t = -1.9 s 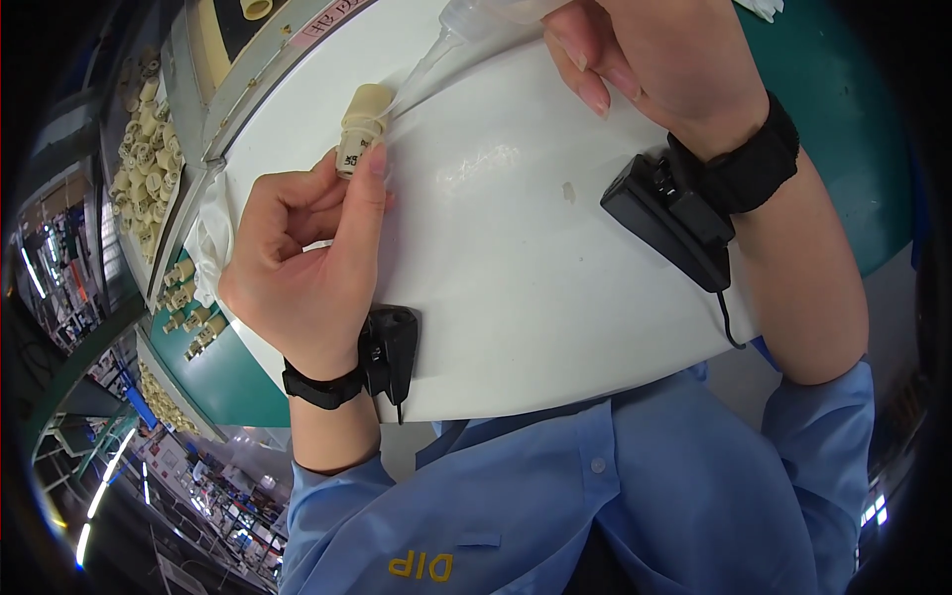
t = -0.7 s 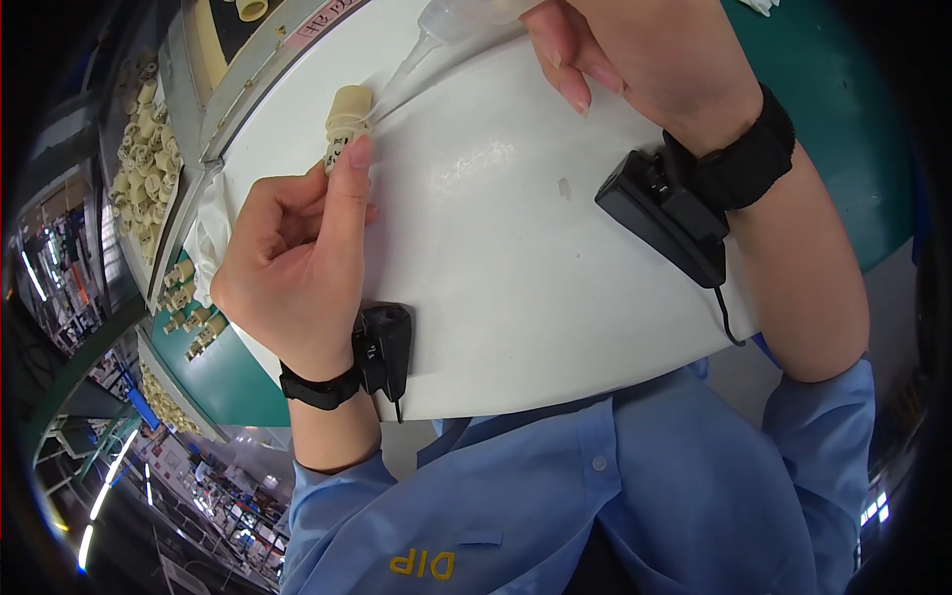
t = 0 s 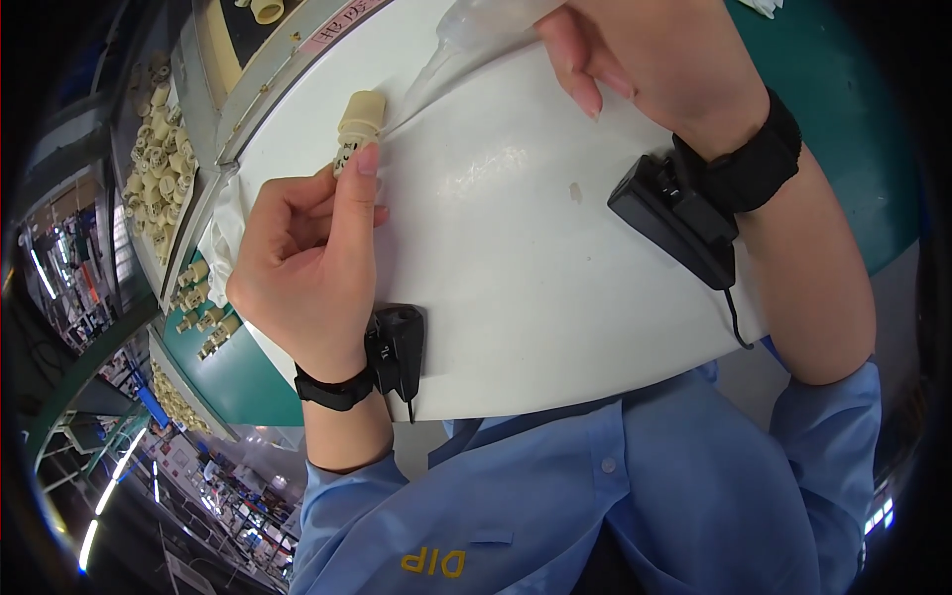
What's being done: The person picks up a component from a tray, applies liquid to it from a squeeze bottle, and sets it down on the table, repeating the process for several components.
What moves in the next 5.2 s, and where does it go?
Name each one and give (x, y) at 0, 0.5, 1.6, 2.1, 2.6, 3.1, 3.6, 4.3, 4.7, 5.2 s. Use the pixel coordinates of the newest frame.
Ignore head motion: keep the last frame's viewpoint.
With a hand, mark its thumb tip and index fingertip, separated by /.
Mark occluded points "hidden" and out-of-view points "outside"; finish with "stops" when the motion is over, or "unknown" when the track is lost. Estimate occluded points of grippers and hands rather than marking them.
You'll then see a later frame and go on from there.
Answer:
translucent squeeze bottle: (491, 18) (427, 7) hidden hidden outside outside outside outside outside outside
beige cylindrical component: (359, 129) (349, 172) (365, 172) (374, 172) (245, 355) (230, 347) (212, 366) stops
beige cylindrical component: hidden hidden hidden hidden hidden (270, 4) (270, 4) (303, 66) (386, 137) (398, 147)
left hand: (362, 154)/(342, 173) (322, 188)/(293, 163) (319, 141)/(381, 146) (352, 151)/(388, 153) (246, 357)/(241, 343) (222, 348)/(219, 341) (194, 222)/(190, 208) (317, 98)/(284, 20) (407, 163)/(368, 108) (421, 164)/(375, 110)

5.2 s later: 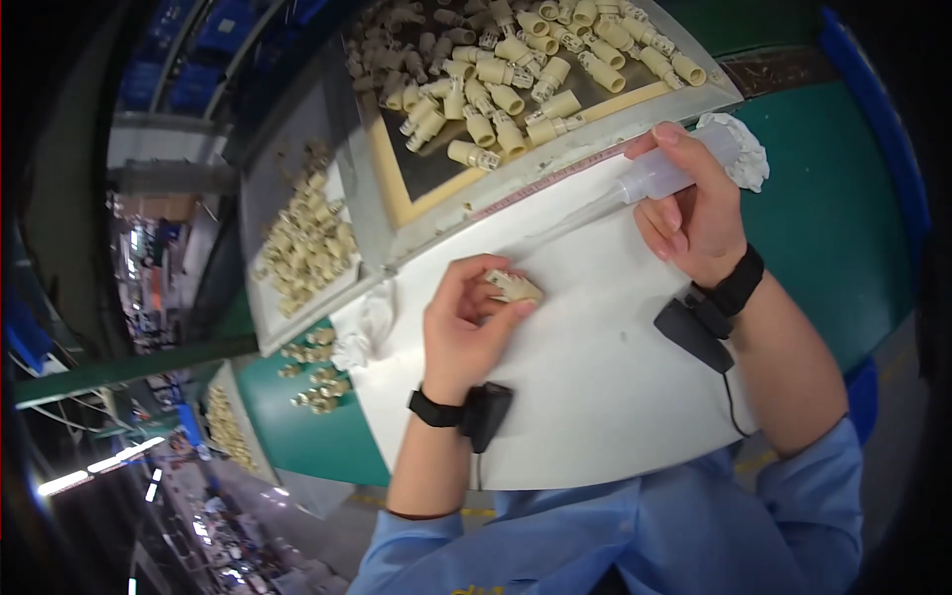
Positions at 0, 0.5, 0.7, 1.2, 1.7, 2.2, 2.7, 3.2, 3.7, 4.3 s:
translucent squeeze bottle: (669, 168) (663, 175) (629, 178) (639, 179) (631, 160) (629, 173) (652, 160) (594, 171) (610, 142) (638, 187)
beige cylindrical component: (513, 289) (501, 293) (490, 291) (500, 294) (492, 283) (491, 297) (528, 277) (468, 283) (464, 253) (510, 283)
left hand: (528, 304)/(504, 262) (517, 310)/(490, 266) (505, 303)/(480, 266) (510, 303)/(486, 265) (511, 303)/(493, 265) (502, 305)/(482, 268) (537, 292)/(520, 263) (464, 292)/(457, 263) (461, 254)/(459, 231) (506, 302)/(490, 292)
right hand: (670, 120)/(638, 153) (646, 143)/(621, 172) (619, 142)/(600, 176) (625, 142)/(606, 166) (619, 130)/(600, 156) (621, 125)/(593, 153) (667, 122)/(623, 129) (586, 142)/(569, 167) (572, 147)/(570, 133) (633, 146)/(604, 172)

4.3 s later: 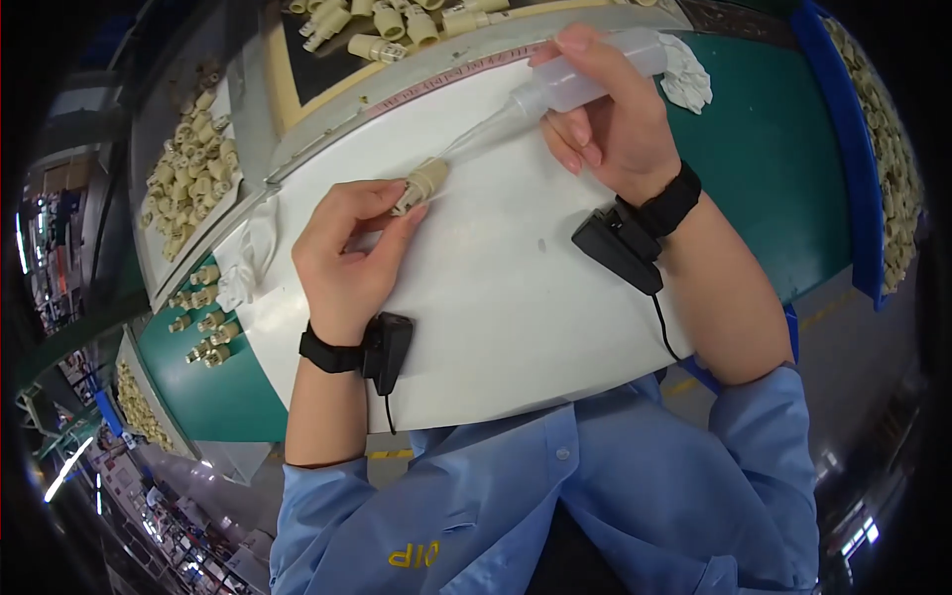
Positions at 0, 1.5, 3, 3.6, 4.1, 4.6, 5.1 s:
translucent squeeze bottle: (580, 79) (547, 94) (518, 113) (503, 116) (504, 118) (502, 123) (494, 123)
left hand: (414, 205)/(396, 193) (424, 210)/(398, 207) (421, 205)/(392, 204) (412, 195)/(383, 199) (410, 192)/(385, 200) (408, 189)/(386, 207) (414, 186)/(387, 217)
right hand: (581, 37)/(543, 60) (540, 36)/(523, 74) (524, 39)/(516, 78) (518, 48)/(514, 85) (513, 51)/(506, 87) (509, 52)/(509, 86) (505, 51)/(502, 82)

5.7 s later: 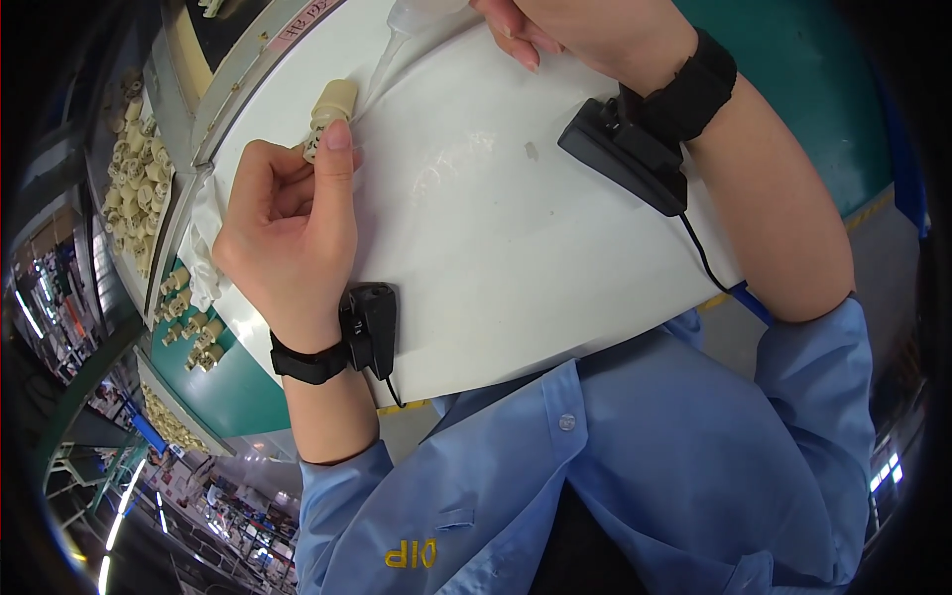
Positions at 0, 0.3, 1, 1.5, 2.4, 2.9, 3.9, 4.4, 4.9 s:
translucent squeeze bottle: (424, 12) outside (398, 7) outside outside outside outside outside (443, 2)
beige cylindrical component: (330, 118) (324, 148) (332, 200) (348, 187) (222, 380) stops
beige cylindrical component: hidden hidden hidden hidden outside outside (328, 134) (340, 134) (344, 133)
left hand: (337, 125)/(320, 173) (312, 164)/(300, 173) (294, 174)/(333, 159) (329, 157)/(368, 169) (215, 372)/(218, 367) (233, 48)/(227, 24) (324, 153)/(312, 135) (358, 174)/(326, 176) (366, 171)/(330, 189)

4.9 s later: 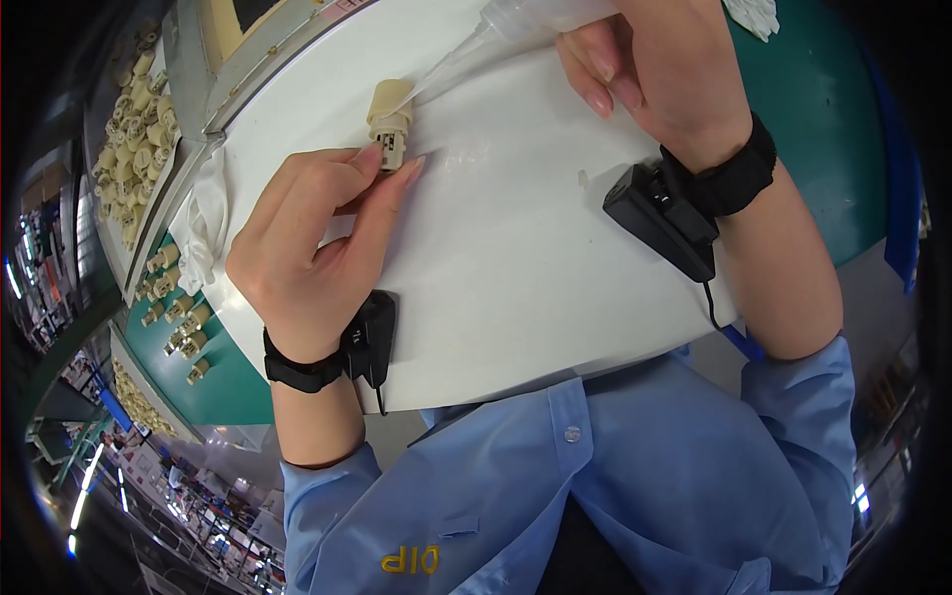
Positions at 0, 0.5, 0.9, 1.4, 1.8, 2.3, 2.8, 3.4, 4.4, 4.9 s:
translucent squeeze bottle: (543, 12) (517, 23) (509, 30) (503, 35) (493, 37) (493, 43) (479, 36) (465, 40) (467, 45) (475, 42)
beige cylindrical component: (390, 122) (387, 118) (377, 122) (371, 120) (367, 122) (360, 122) (357, 121) (361, 119) (352, 119) (350, 118)
left hand: (402, 166)/(362, 180) (395, 162)/(362, 175) (388, 162)/(355, 175) (380, 159)/(345, 167) (374, 158)/(341, 166) (366, 153)/(337, 169) (361, 150)/(335, 172) (365, 152)/(336, 164) (355, 146)/(335, 171) (348, 142)/(328, 172)

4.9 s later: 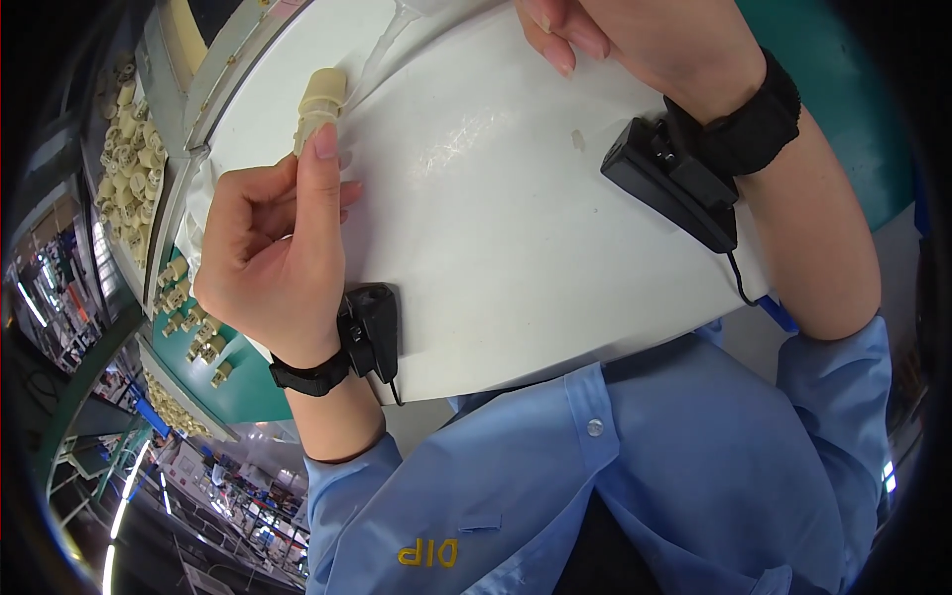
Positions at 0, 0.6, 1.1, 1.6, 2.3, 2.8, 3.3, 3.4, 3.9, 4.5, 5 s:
translucent squeeze bottle: (421, 6) (401, 13) (387, 15) outside outside outside outside outside outside outside outside
beige cylindrical component: (320, 110) (309, 144) (325, 135) (327, 123) (279, 174) (247, 216) (207, 351) (209, 354) hidden hidden hidden
beige cylindrical component: hidden hidden hidden hidden hidden hidden hidden hidden hidden outside (359, 74)
left hand: (322, 135)/(308, 168) (281, 169)/(259, 147) (274, 161)/(274, 115) (335, 98)/(377, 110) (362, 74)/(395, 94) (224, 206)/(277, 165) (192, 356)/(200, 343) (193, 355)/(201, 340) (106, 243)/(127, 223) outside (347, 110)/(332, 94)

